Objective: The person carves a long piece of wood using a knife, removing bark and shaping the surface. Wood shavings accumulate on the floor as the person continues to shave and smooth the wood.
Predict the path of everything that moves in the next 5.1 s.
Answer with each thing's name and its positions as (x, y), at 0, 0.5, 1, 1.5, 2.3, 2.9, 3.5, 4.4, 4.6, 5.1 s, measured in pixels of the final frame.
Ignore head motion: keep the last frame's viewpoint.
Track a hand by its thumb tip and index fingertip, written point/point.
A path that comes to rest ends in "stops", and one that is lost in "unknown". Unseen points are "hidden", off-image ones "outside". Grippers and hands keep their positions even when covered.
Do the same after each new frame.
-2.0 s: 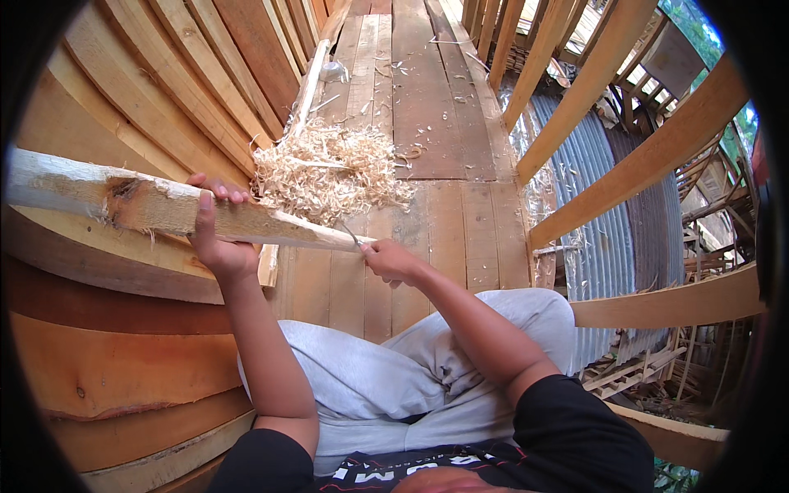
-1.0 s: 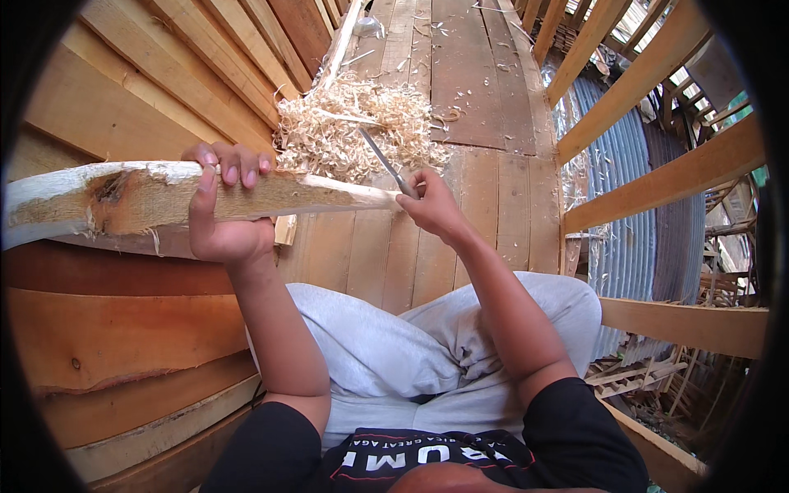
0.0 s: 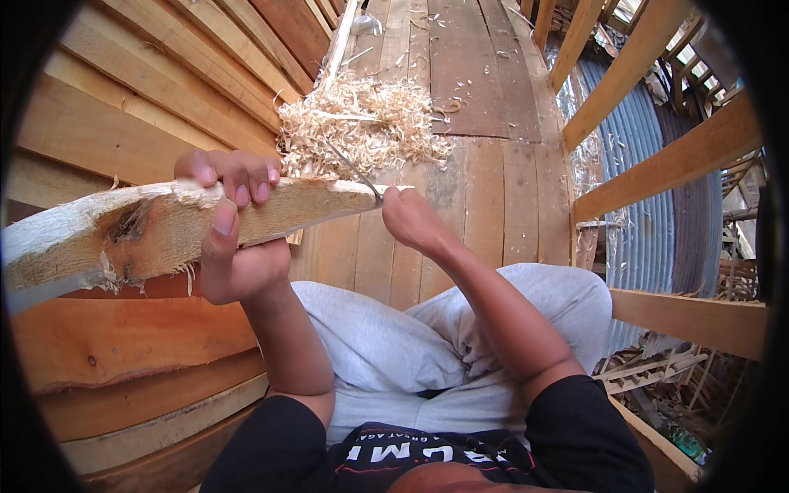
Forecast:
long tapered piece of wood: (197, 222) (186, 213) (173, 211) (177, 218) (185, 219) (179, 196) (177, 227) (178, 237) stops
carving knife: (374, 191) (416, 198) (363, 200) (358, 194) (367, 196) (398, 191) (362, 196) (376, 195) (409, 196) (413, 196)
left hand: (226, 215)/(204, 173) (216, 208)/(199, 173) (189, 203)/(178, 177) (209, 211)/(193, 178) (229, 211)/(203, 173) (222, 197)/(197, 158) (218, 241)/(199, 192) (208, 260)/(199, 227) (192, 249)/(187, 221) (198, 257)/(190, 228)
right hand: (397, 190)/(399, 217) (416, 198)/(419, 224) (379, 198)/(387, 228) (378, 187)/(385, 215) (389, 195)/(391, 212) (407, 198)/(409, 212) (390, 202)/(387, 211) (405, 201)/(407, 218) (423, 203)/(425, 225) (424, 198)/(426, 219)

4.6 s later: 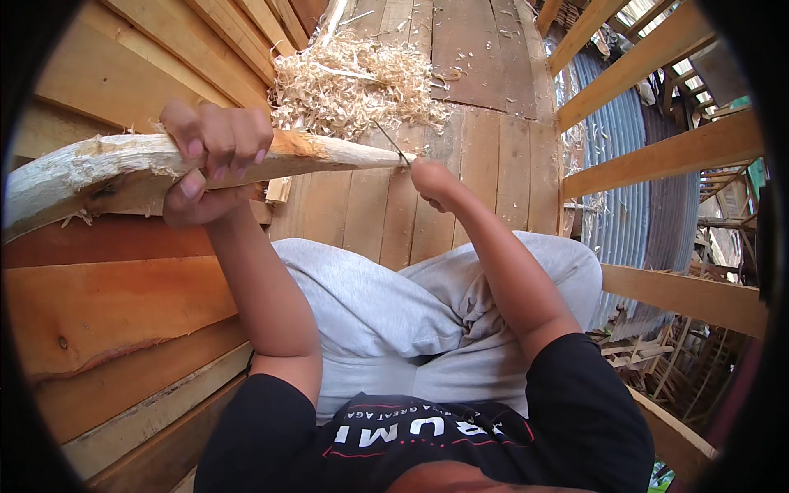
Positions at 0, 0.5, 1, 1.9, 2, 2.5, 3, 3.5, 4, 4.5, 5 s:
long tapered piece of wood: (166, 166) (169, 168) (175, 161) (174, 152) (168, 161) (168, 160) (175, 116) (174, 118) (181, 97) (229, 6) (186, 60)
carving knife: (403, 158) (407, 158) (412, 161) (405, 158) (369, 150) (401, 158) (402, 156) (408, 158) (413, 155) (416, 163) (408, 167)
left hand: (192, 183)/(188, 150) (199, 192)/(192, 157) (201, 187)/(195, 149) (200, 175)/(195, 130) (197, 174)/(192, 131) (197, 184)/(192, 138) (194, 110)/(198, 55) (223, 73)/(217, 74) (237, 71)/(228, 75) (336, 33)/(323, 25) (272, 48)/(261, 48)
right hand: (418, 165)/(417, 188) (418, 161)/(417, 183) (418, 164)/(421, 170) (410, 157)/(416, 172) (403, 158)/(409, 174) (415, 164)/(415, 172) (411, 162)/(416, 168) (415, 161)/(414, 183) (412, 157)/(415, 176) (418, 167)/(419, 184) (413, 170)/(417, 185)

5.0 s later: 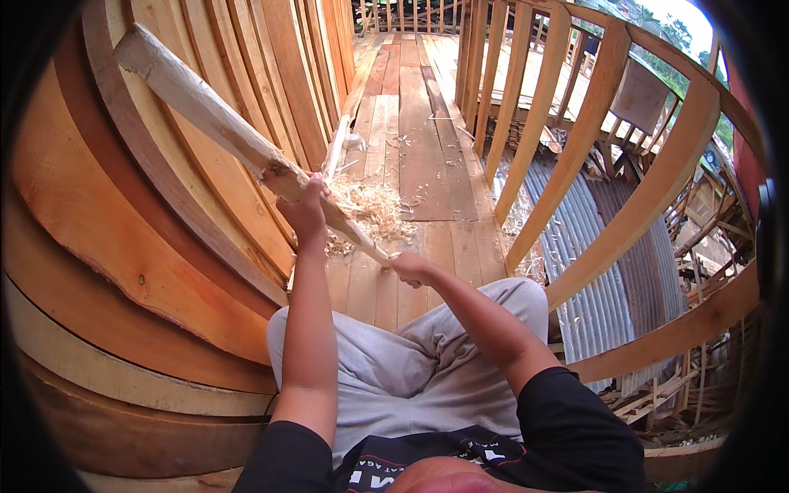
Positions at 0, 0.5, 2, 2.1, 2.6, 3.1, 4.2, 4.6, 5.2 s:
long tapered piece of wood: (274, 170) (258, 176) (270, 187) (269, 192) (284, 203) (280, 199) stops
left hand: (315, 175)/(310, 174) (286, 172)/(280, 172) (293, 190)/(284, 173) (303, 202)/(295, 183) (318, 199)/(313, 201) stops

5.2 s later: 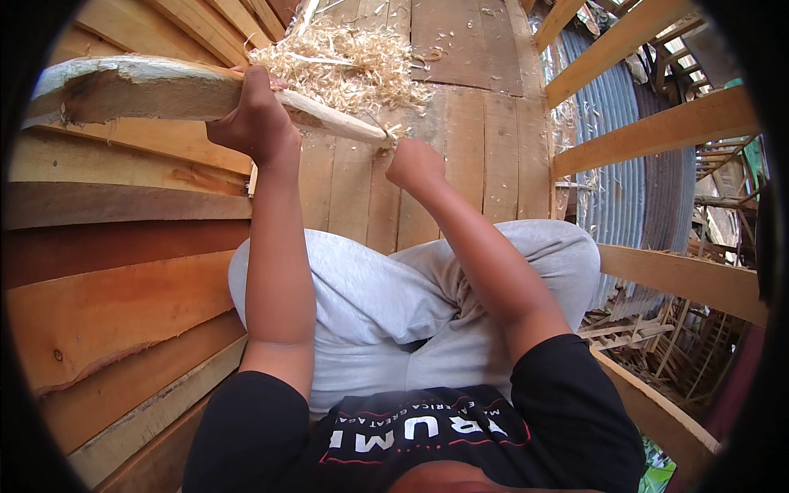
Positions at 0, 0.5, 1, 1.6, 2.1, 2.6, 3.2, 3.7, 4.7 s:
long tapered piece of wood: (185, 91) (192, 96) (194, 92) (188, 93) (204, 79) (211, 69) (208, 71) (208, 73) (197, 88)
carving knife: (392, 139) (397, 147) (406, 162) (396, 163) (393, 157) (392, 154) (392, 149) stops
left hand: (259, 73)/(250, 69) (266, 80)/(254, 76) (267, 77)/(253, 74) (269, 80)/(255, 78) (284, 69)/(266, 66) (289, 60)/(271, 56) (285, 61)/(260, 57) (288, 62)/(270, 59) (280, 74)/(263, 69)
right hand: (400, 167)/(403, 164) (407, 169)/(408, 168) (414, 185)/(415, 184) (404, 189)/(404, 188) (399, 181)/(401, 182) (404, 183)/(403, 181) (403, 178)/(400, 176) (402, 177)/(401, 174) (398, 169)/(401, 169)

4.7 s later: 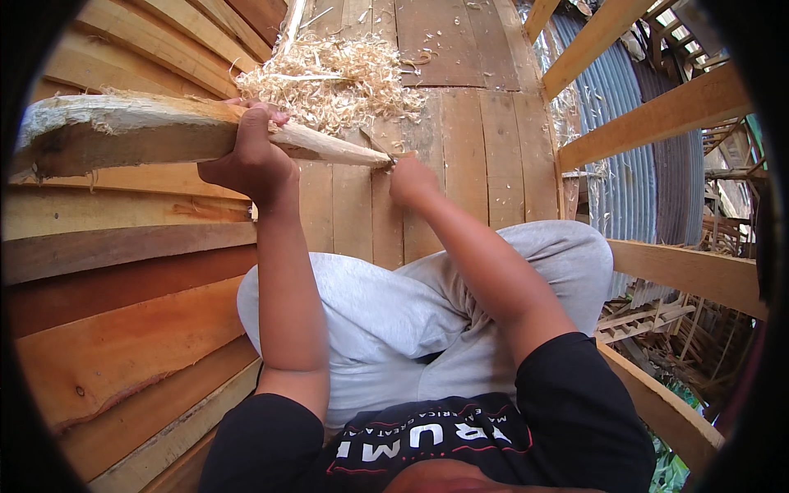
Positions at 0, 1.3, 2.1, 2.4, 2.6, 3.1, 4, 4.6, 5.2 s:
long tapered piece of wood: (179, 131) (145, 173) (129, 189) (124, 197) (124, 196) (128, 192) (131, 187) (138, 185) (140, 183)
carving knife: (388, 157) (445, 150) (430, 161) (402, 183) (394, 137) (412, 169) (408, 161) (467, 159) (448, 131)
left hand: (257, 105)/(241, 102) (193, 141)/(176, 134) (165, 161)/(151, 153) (156, 167)/(143, 158) (158, 167)/(144, 155) (162, 162)/(151, 152) (168, 160)/(152, 149) (175, 160)/(162, 149) (175, 161)/(160, 146)
right hand: (400, 180)/(403, 180) (464, 153)/(466, 145) (446, 158)/(445, 149) (417, 175)/(413, 166) (409, 149)/(408, 139) (428, 158)/(423, 149) (424, 152)/(419, 142) (485, 151)/(484, 142) (468, 147)/(465, 134)

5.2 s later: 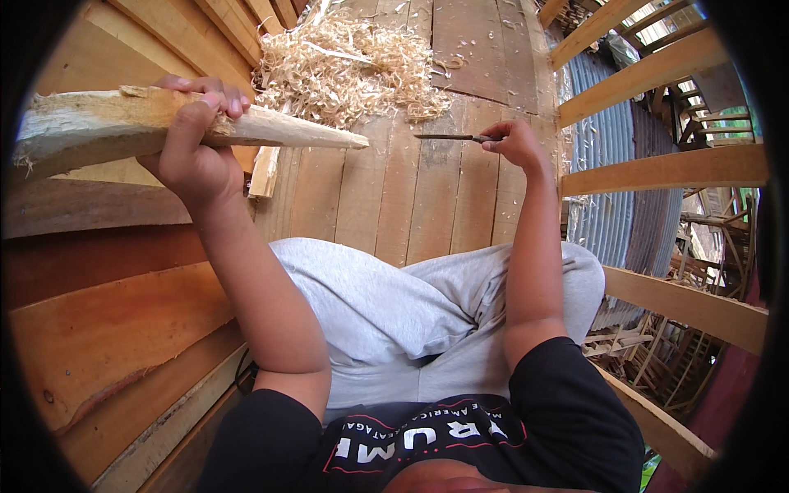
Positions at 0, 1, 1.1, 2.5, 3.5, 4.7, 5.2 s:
long tapered piece of wood: (150, 121) (153, 115) (152, 118) (150, 119) (139, 141) (109, 162) (138, 93)
carving knife: (465, 137) (421, 183) (421, 176) (423, 138) (387, 187) (364, 181) (407, 140)
left hand: (204, 102)/(188, 79) (206, 94)/(190, 79) (207, 94)/(191, 78) (201, 106)/(190, 80) (197, 150)/(190, 95) (159, 163)/(152, 108) (228, 107)/(212, 72)
right hand: (482, 155)/(480, 142) (443, 176)/(435, 166) (443, 171)/(437, 161) (441, 156)/(442, 144) (409, 183)/(406, 173) (388, 174)/(385, 167) (424, 152)/(429, 153)

